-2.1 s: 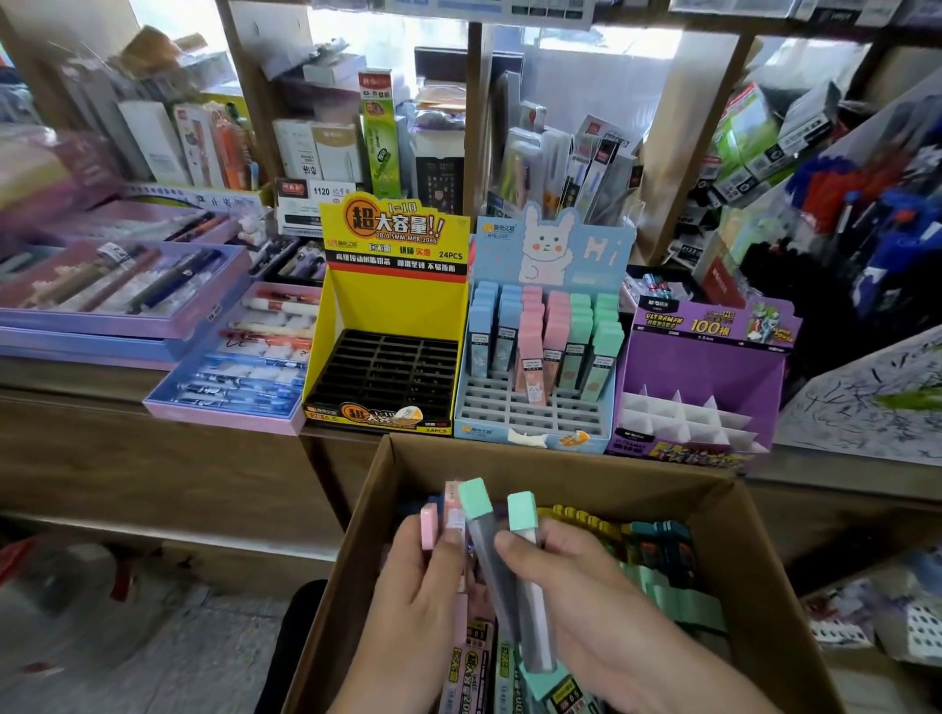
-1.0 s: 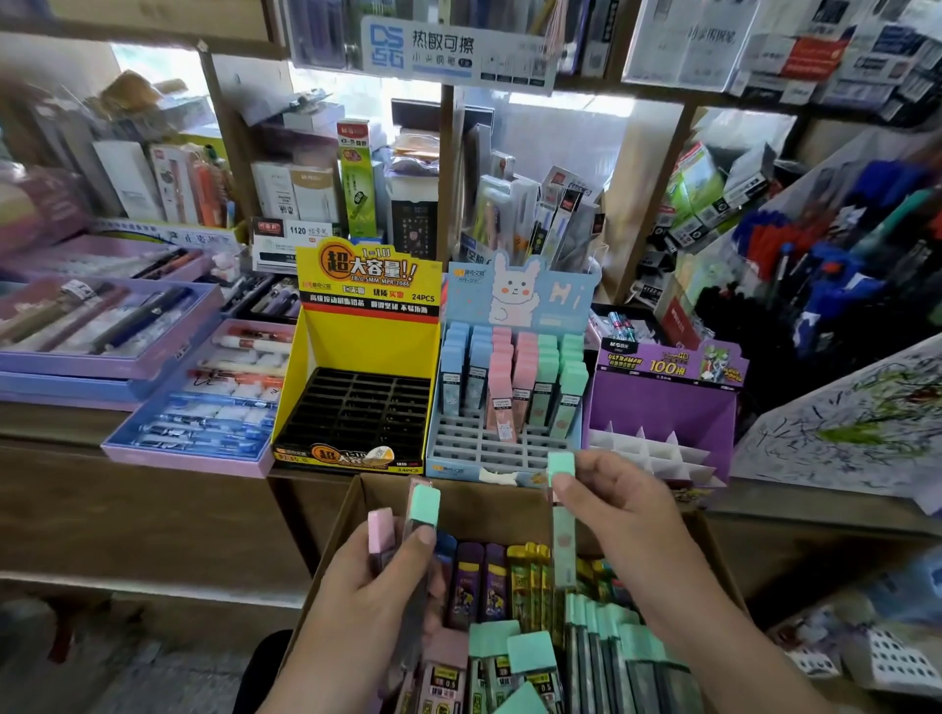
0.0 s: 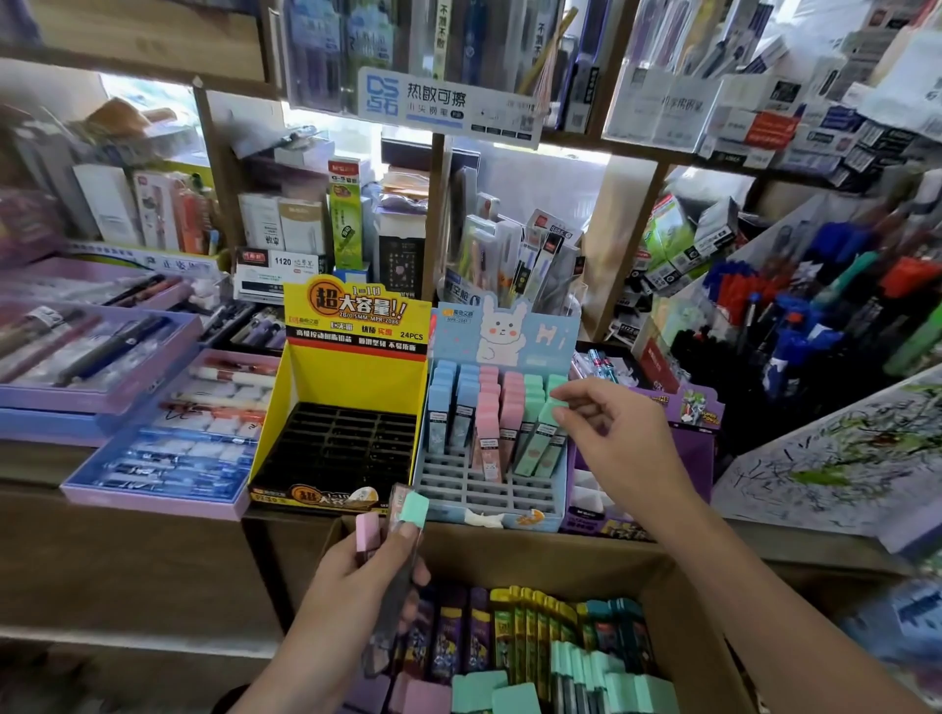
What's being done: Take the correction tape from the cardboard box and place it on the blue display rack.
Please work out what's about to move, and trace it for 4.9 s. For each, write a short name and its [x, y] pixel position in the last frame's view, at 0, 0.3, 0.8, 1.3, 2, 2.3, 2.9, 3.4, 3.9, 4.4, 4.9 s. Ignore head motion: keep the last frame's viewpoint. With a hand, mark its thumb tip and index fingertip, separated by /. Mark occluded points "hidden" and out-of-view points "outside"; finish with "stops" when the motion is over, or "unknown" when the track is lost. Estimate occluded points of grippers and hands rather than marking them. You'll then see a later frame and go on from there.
slim green-capped case: [540, 437] [539, 436] [534, 437] [531, 437] [522, 444] stops
slim green-capped case: [400, 562] [399, 556] [390, 557] [385, 552] [400, 542] [403, 539] [445, 525] [552, 443] [557, 449] [550, 452] [527, 463]
slim pink case: [397, 501] [396, 497] [393, 497] [392, 497] [403, 507] [404, 504] [396, 545] [395, 546] [399, 545] [397, 541] [425, 553]
slim pink case: [369, 545] [369, 541] [367, 543] [364, 542] [375, 562] [373, 562] [369, 559] [368, 561] [369, 562] [369, 565] [381, 584]
left hand: [412, 524]/[420, 548] [412, 522]/[419, 547] [412, 520]/[417, 549] [408, 521]/[421, 537] [419, 523]/[435, 537] [418, 516]/[433, 517] [416, 521]/[430, 535] [410, 525]/[432, 522] [403, 531]/[436, 521] [403, 526]/[433, 519] [432, 546]/[445, 548]
right hand: [558, 410]/[552, 395] [558, 409]/[549, 392] [555, 410]/[545, 393] [548, 417]/[542, 404] [506, 448]/[499, 433] [451, 482]/[446, 471] [491, 487]/[479, 461] [578, 421]/[575, 407] [581, 429]/[572, 413] [570, 433]/[563, 425] [440, 522]/[425, 480]

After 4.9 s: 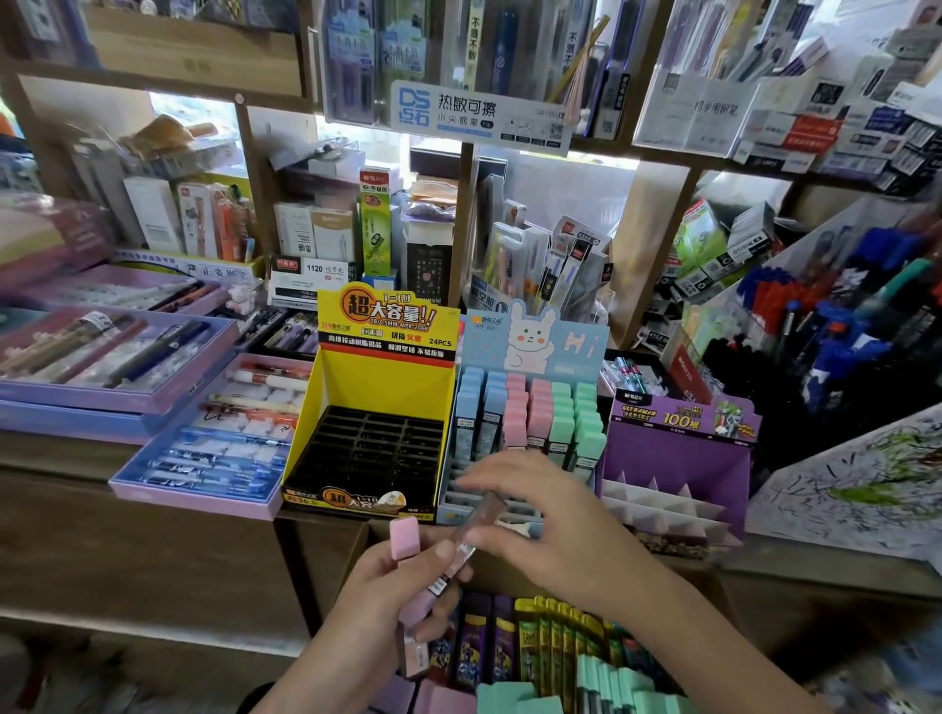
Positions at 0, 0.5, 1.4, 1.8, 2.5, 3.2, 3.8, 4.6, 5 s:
slim pink case: [453, 559] [462, 526] [505, 427] [513, 437] [506, 445] [509, 454] [527, 440] stops
slim pink case: [409, 589] [401, 579] [395, 581] [394, 582] [394, 581] [393, 581] [412, 577] [498, 474] [518, 445]
left hand: [460, 553]/[472, 555] [451, 549]/[460, 558] [433, 544]/[451, 534] [431, 542]/[450, 534] [431, 544]/[451, 537] [430, 541]/[449, 535] [423, 525]/[459, 534] [491, 462]/[508, 445] [511, 432]/[523, 414]
right hand: [468, 529]/[453, 487] [486, 561]/[463, 484] [519, 400]/[512, 382] [514, 407]/[506, 392] [512, 411]/[504, 397] [512, 436]/[513, 428] [563, 513]/[552, 504] [601, 676]/[615, 675] [604, 676]/[619, 678]

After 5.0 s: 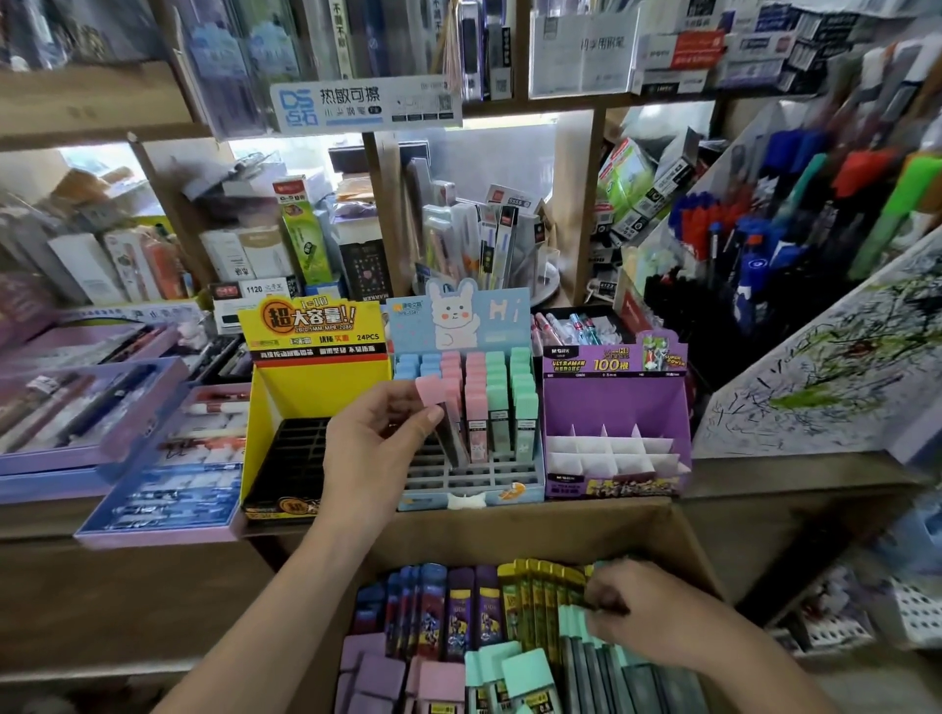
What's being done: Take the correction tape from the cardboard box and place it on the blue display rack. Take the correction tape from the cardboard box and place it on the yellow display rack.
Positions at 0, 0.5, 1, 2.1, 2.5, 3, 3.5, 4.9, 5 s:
slim pink case: [443, 421] [447, 441] stops
left hand: [437, 410]/[437, 390] [441, 436]/[438, 424] [444, 437]/[437, 437] outside/[587, 657] outside/[601, 673] outside outside outside outside
right hand: [579, 620]/[596, 619] [576, 621]/[591, 616] [579, 622]/[596, 623] [684, 665]/[608, 615] outside/[618, 647] outside/[613, 685] outside outside outside/[603, 702]

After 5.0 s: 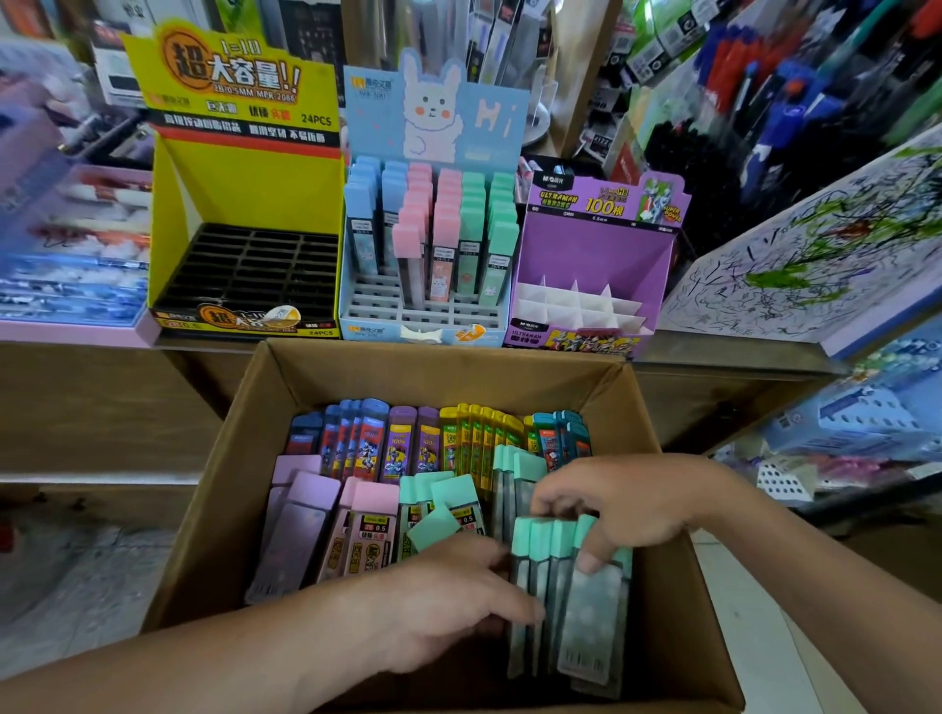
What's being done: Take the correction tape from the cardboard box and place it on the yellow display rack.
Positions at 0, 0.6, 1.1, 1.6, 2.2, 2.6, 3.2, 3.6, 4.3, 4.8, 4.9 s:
wide green floral case: [592, 604] [551, 557] [484, 487] [397, 438] [207, 410] [126, 156] [68, 109] [60, 130] [61, 126] outside outside
wide green floral case: [609, 655] [535, 621] [502, 538] [445, 471] [246, 364] [114, 354] [136, 373] [146, 374] [153, 370] [161, 361] [163, 359]
wide green floral case: hidden [518, 519] [461, 452] [375, 414] [216, 370] [82, 372] [112, 392] [120, 394] [122, 388] stops
wide green floral case: hidden hidden hidden hidden [196, 369] [55, 381] [88, 403] [98, 403] [101, 399] [94, 393] [93, 392]
wide green floral case: hidden hidden hidden hidden [183, 371] [39, 388] [74, 411] [84, 411] [87, 407] [79, 401] [78, 400]
left hand: [533, 624]/[547, 586] [531, 518]/[542, 525] [508, 478]/[513, 478] [428, 427]/[454, 418] [270, 363]/[307, 361] [125, 352]/[181, 346] [149, 356]/[196, 369] [158, 357]/[193, 362] [153, 351]/[190, 356] unknown
right hand: [571, 567]/[528, 521] [558, 526]/[518, 486] [496, 450]/[491, 404] [437, 386]/[441, 336] [316, 355]/[340, 355] [292, 165]/[277, 152] [189, 113]/[184, 98] [187, 139]/[173, 133] [206, 148]/[182, 120] [140, 222]/[131, 246] [134, 254]/[128, 278]

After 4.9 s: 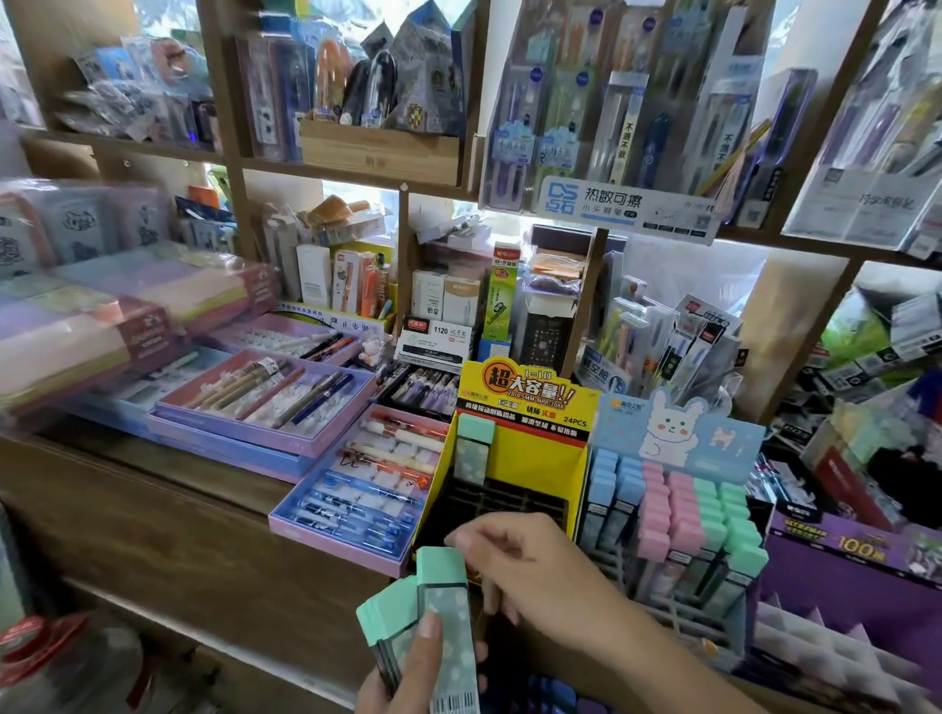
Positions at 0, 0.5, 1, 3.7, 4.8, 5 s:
wide green floral case: [456, 629] [465, 622] [502, 513] [471, 433] stops
wide green floral case: [414, 638] [422, 636] [433, 673] [486, 536] [462, 468] [462, 466]
wide green floral case: [391, 640] [389, 636] [391, 641] [434, 653] stops
right hand: [459, 531]/[445, 546] [467, 556]/[467, 554] [520, 464]/[519, 460] [494, 493]/[500, 475] [473, 445]/[469, 434] [477, 445]/[473, 432]

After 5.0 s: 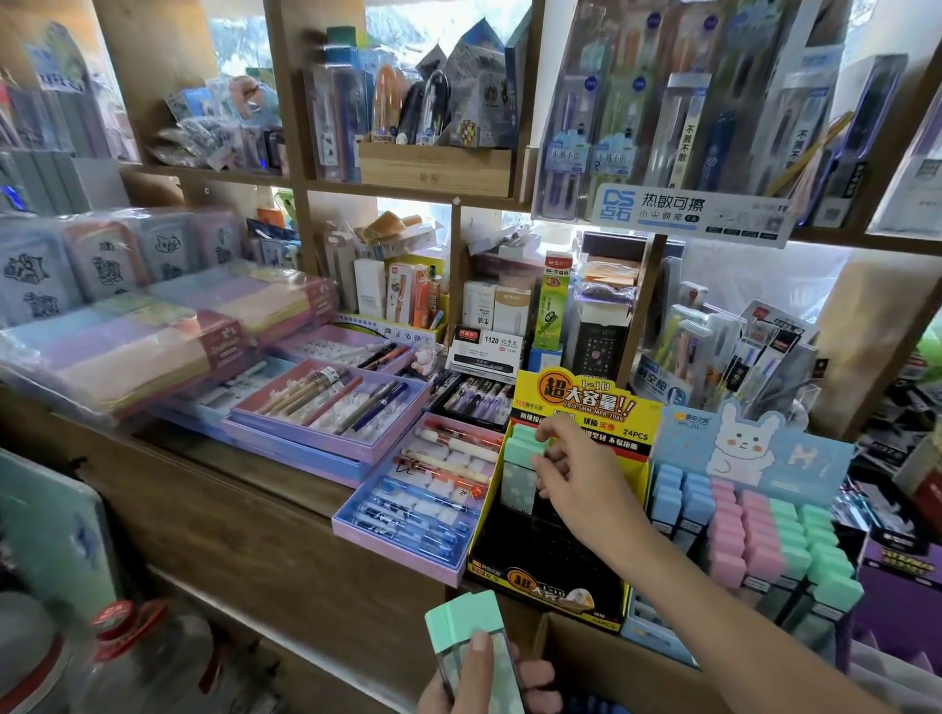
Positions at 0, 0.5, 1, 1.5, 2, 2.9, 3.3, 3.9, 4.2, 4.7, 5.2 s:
wide green floral case: [492, 662] [495, 658] [511, 658] [537, 543] [520, 478] [515, 486] [524, 485] stops
wide green floral case: [450, 661] [453, 656] [467, 666] [485, 683] [486, 687] [493, 689] [502, 654] [513, 498] [515, 479] [514, 485] [516, 496]
left hand: [483, 620]/[518, 654] [491, 626]/[514, 628] [467, 671]/[476, 643] [483, 633]/[532, 662] [482, 639]/[514, 649] [490, 638]/[518, 649] [504, 615]/[524, 612] [520, 482]/[531, 468] [509, 474]/[520, 452] [495, 479]/[506, 462] [498, 492]/[504, 487]
right hand: [533, 456]/[530, 443] [541, 462]/[530, 438] [518, 583]/[511, 578] [562, 500]/[565, 486] [540, 460]/[541, 455] [536, 472]/[528, 453] [633, 625]/[619, 607] outside outside outside outside

